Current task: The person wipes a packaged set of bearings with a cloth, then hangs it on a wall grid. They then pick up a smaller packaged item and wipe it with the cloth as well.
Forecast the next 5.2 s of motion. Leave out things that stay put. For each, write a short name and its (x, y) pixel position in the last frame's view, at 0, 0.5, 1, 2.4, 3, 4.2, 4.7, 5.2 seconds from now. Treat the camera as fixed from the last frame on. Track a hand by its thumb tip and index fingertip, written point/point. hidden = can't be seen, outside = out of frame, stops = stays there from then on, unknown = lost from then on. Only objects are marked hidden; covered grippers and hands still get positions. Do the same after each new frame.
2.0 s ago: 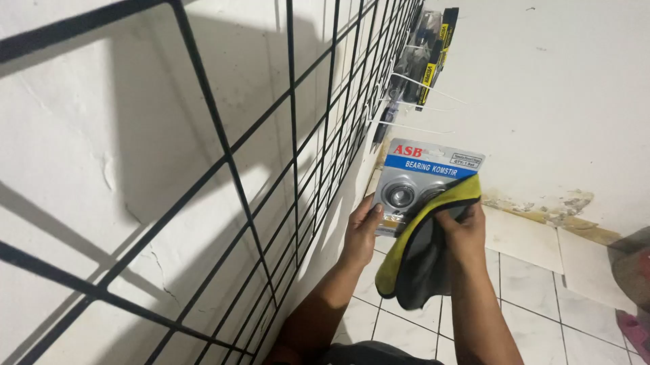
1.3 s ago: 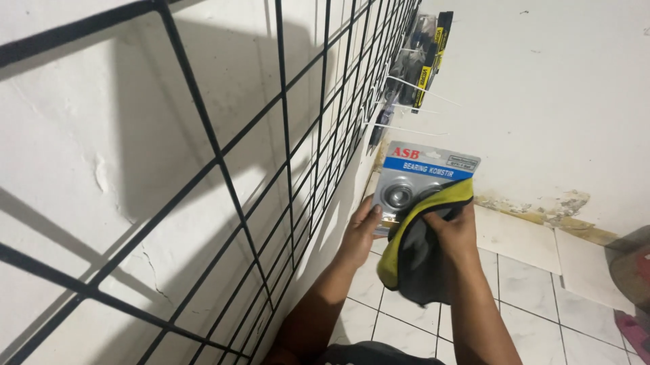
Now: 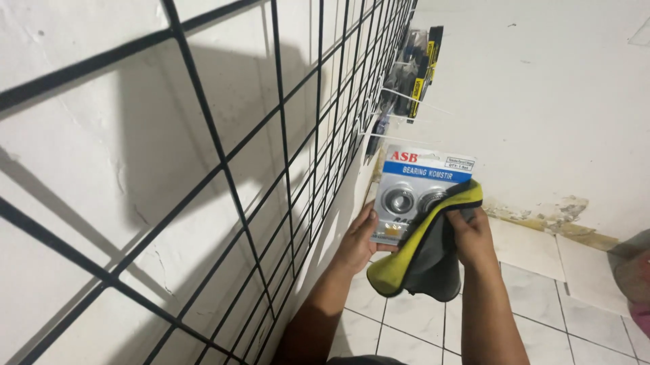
ASB bearing blister pack: (420, 200) (417, 195) (436, 199) (427, 202) (429, 202) (418, 194) (415, 195) (412, 195)
yellow and gray cloth: (429, 243) (431, 248) (466, 217) (436, 223) (425, 234) (414, 247) (411, 241) (404, 238)
right hand: (449, 208)/(452, 203) (453, 219)/(453, 214) (427, 223)/(435, 196) (418, 225)/(398, 225) (400, 230)/(376, 210) (391, 262)/(390, 231) (419, 232)/(424, 199) (398, 251)/(413, 214)

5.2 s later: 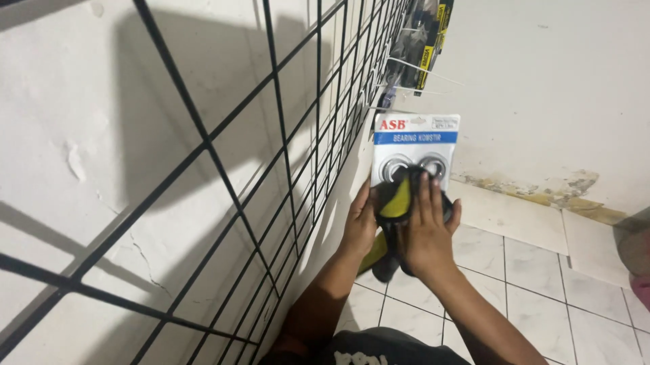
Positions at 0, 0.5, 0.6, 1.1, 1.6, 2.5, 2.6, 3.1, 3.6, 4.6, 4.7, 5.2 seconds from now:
ASB bearing blister pack: (413, 170) (419, 172) (414, 169) (415, 170) (414, 170) (419, 169) (415, 170) (419, 172) (407, 169) (400, 171) (405, 173) (408, 172)
yellow and gray cloth: (404, 214) (404, 229) (403, 235) (411, 225) (409, 231) (411, 233) (416, 231) (410, 226) (420, 232) (417, 228) (412, 224) (410, 233)
left hand: (375, 194)/(379, 171) (360, 188)/(376, 171) (354, 191)/(370, 174) (361, 189)/(374, 169) (355, 193)/(373, 172) (375, 196)/(392, 186) (373, 191)/(390, 184) (366, 190)/(394, 199) (358, 186)/(386, 177) (343, 189)/(379, 178) (339, 195)/(376, 186) (358, 192)/(381, 183)
right hand: (398, 227)/(414, 190) (382, 224)/(375, 210) (382, 223)/(374, 211) (419, 234)/(415, 207) (399, 225)/(385, 217) (405, 228)/(393, 218) (416, 224)/(405, 215) (386, 223)/(378, 216) (425, 213)/(419, 207) (410, 218)/(407, 205) (396, 217)/(392, 208) (409, 225)/(401, 216)

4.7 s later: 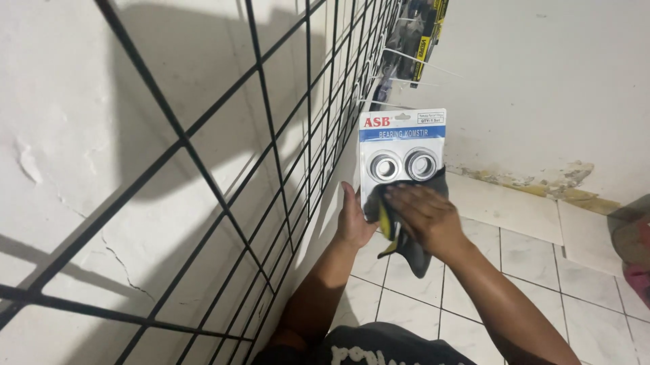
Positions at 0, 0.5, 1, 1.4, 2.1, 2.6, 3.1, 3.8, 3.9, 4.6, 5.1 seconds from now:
yellow and gray cloth: (408, 216) (406, 225) (406, 206) (408, 224) (411, 221) (409, 223) (403, 226) (401, 227) (399, 230) (406, 234) (409, 215)
left hand: (335, 188)/(372, 178) (354, 185)/(378, 175) (351, 184)/(387, 185) (349, 176)/(379, 169) (359, 184)/(382, 170) (364, 187)/(384, 170) (363, 189)/(384, 173) (363, 187)/(385, 175) (360, 183)/(384, 168) (352, 182)/(380, 175) (362, 185)/(388, 189)
right hand: (392, 209)/(388, 200) (405, 218)/(397, 208) (371, 221)/(372, 210) (415, 213)/(411, 204) (416, 213)/(409, 201) (406, 212)/(407, 191) (407, 205)/(413, 188) (407, 206)/(413, 196) (406, 209)/(408, 199) (421, 212)/(418, 207) (381, 220)/(377, 213)

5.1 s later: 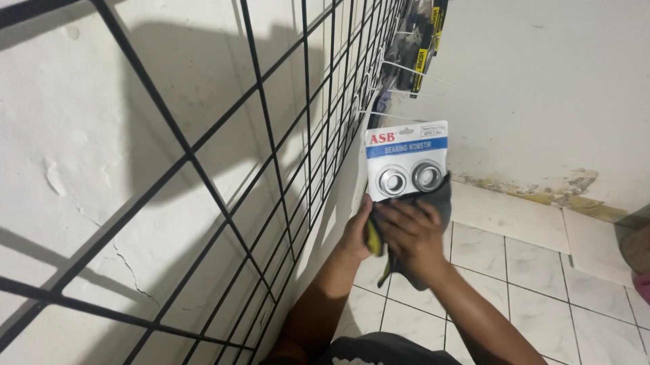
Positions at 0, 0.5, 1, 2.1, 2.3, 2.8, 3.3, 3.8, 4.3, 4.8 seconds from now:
ASB bearing blister pack: (408, 177) (402, 179) (401, 176) (407, 190) (395, 187) (412, 195) (414, 191) (395, 183) (413, 199) (400, 193)
yellow and gray cloth: (409, 225) (410, 248) (400, 228) (403, 239) (399, 243) (401, 243) (402, 238) (407, 249) (431, 252) (427, 258)
left hand: (362, 196)/(388, 199) (371, 198)/(384, 185) (356, 198)/(385, 198) (362, 205)/(377, 198) (354, 202)/(375, 190) (361, 202)/(368, 215) (364, 209)/(380, 216) (360, 204)/(374, 196) (379, 210)/(393, 203) (364, 210)/(375, 201)
right hand: (382, 231)/(378, 224) (419, 228)/(413, 217) (382, 237)/(375, 211) (385, 244)/(384, 226) (406, 237)/(404, 228) (380, 245)/(369, 224) (385, 241)/(376, 220) (421, 234)/(424, 207) (447, 221)/(449, 219) (435, 234)/(435, 230)

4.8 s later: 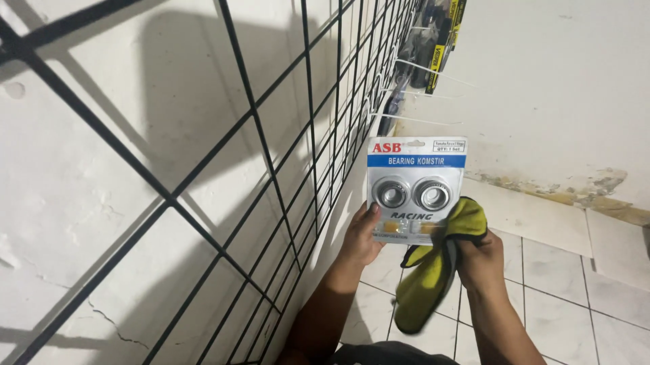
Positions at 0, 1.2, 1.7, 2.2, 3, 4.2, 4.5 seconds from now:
ASB bearing blister pack: (414, 191) (424, 196) (426, 198) (422, 199) (423, 193) (423, 198) (415, 193)
yellow and gray cloth: (440, 260) (447, 261) (467, 225) (450, 252) (433, 229) (432, 229) (437, 225)
left hand: (376, 207)/(388, 199) (383, 208)/(397, 200) (385, 211)/(398, 199) (381, 207)/(395, 196) (383, 211)/(393, 196) (383, 214)/(398, 210) (375, 208)/(388, 196)
right hand: (450, 234)/(450, 231) (455, 230)/(457, 224) (477, 185)/(477, 180) (457, 225)/(458, 214) (429, 205)/(445, 186) (415, 209)/(445, 182) (433, 217)/(442, 192)

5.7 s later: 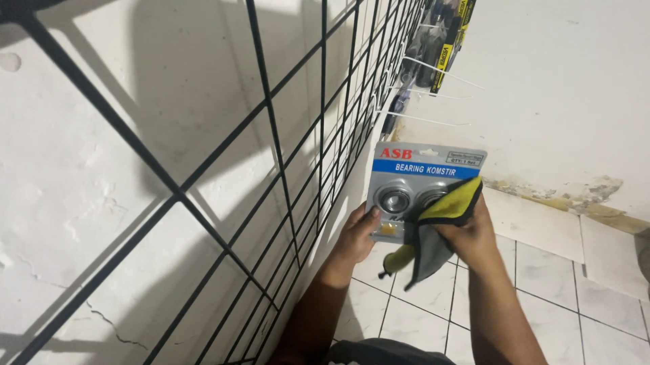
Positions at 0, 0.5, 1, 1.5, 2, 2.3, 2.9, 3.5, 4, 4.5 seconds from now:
ASB bearing blister pack: (421, 197) (425, 198) (430, 196) (427, 190) (436, 197) (426, 194) (435, 200) (435, 200) (430, 201) (436, 208)
yellow and gray cloth: (438, 227) (447, 227) (433, 216) (427, 212) (435, 217) (429, 223) (429, 223) (433, 231) (446, 233) (451, 231)
left hand: (383, 211)/(396, 196) (386, 214)/(399, 198) (393, 217)/(403, 214) (386, 212)/(400, 203) (393, 223)/(408, 217) (390, 219)/(404, 212) (387, 226)/(406, 221) (392, 223)/(409, 204) (389, 224)/(410, 210) (395, 229)/(416, 220)
right hand: (420, 222)/(446, 191) (442, 222)/(444, 206) (405, 238)/(396, 193) (404, 233)/(399, 187) (402, 227)/(390, 185) (406, 231)/(386, 200) (402, 229)/(390, 214) (416, 227)/(402, 200) (434, 227)/(432, 197) (436, 212)/(441, 201)

